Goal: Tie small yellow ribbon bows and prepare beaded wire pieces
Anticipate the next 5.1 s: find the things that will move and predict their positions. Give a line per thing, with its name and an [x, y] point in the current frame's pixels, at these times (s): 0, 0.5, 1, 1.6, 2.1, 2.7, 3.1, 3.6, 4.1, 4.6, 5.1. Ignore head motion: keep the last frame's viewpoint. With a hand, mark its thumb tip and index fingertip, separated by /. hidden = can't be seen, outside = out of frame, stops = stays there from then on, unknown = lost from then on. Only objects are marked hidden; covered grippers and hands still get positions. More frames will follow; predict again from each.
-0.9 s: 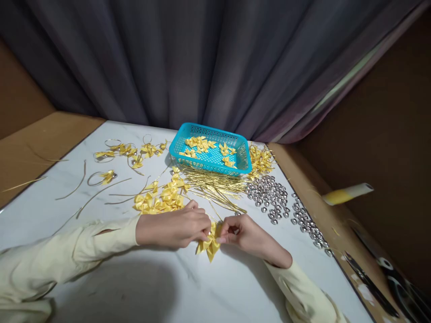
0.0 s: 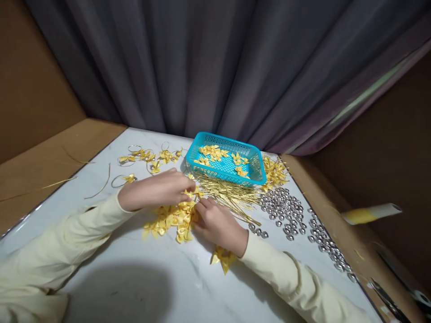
yellow ribbon bow: [194, 201] [218, 224] [224, 255] [227, 274] [228, 267] [224, 238] [224, 238] [224, 238] [224, 238] hidden hidden
yellow ribbon bow: hidden hidden hidden hidden hidden hidden hidden [193, 190] [229, 224] [230, 254] [226, 253]
left hand: [189, 197]/[188, 200] [215, 215]/[212, 223] [220, 248]/[219, 255] [222, 264]/[215, 268] [233, 258]/[216, 261] [218, 223]/[215, 229] [205, 177]/[192, 181] [199, 186]/[195, 189] [227, 225]/[220, 232] [229, 246]/[231, 247] [225, 244]/[220, 251]
right hand: [198, 220]/[195, 217] [221, 227]/[221, 224] [229, 258]/[240, 261] [230, 281]/[245, 272] [232, 272]/[244, 266] [234, 227]/[239, 226] [229, 204]/[235, 213] [209, 197]/[207, 203] [230, 235]/[230, 239] [236, 247]/[238, 253] [230, 257]/[235, 259]

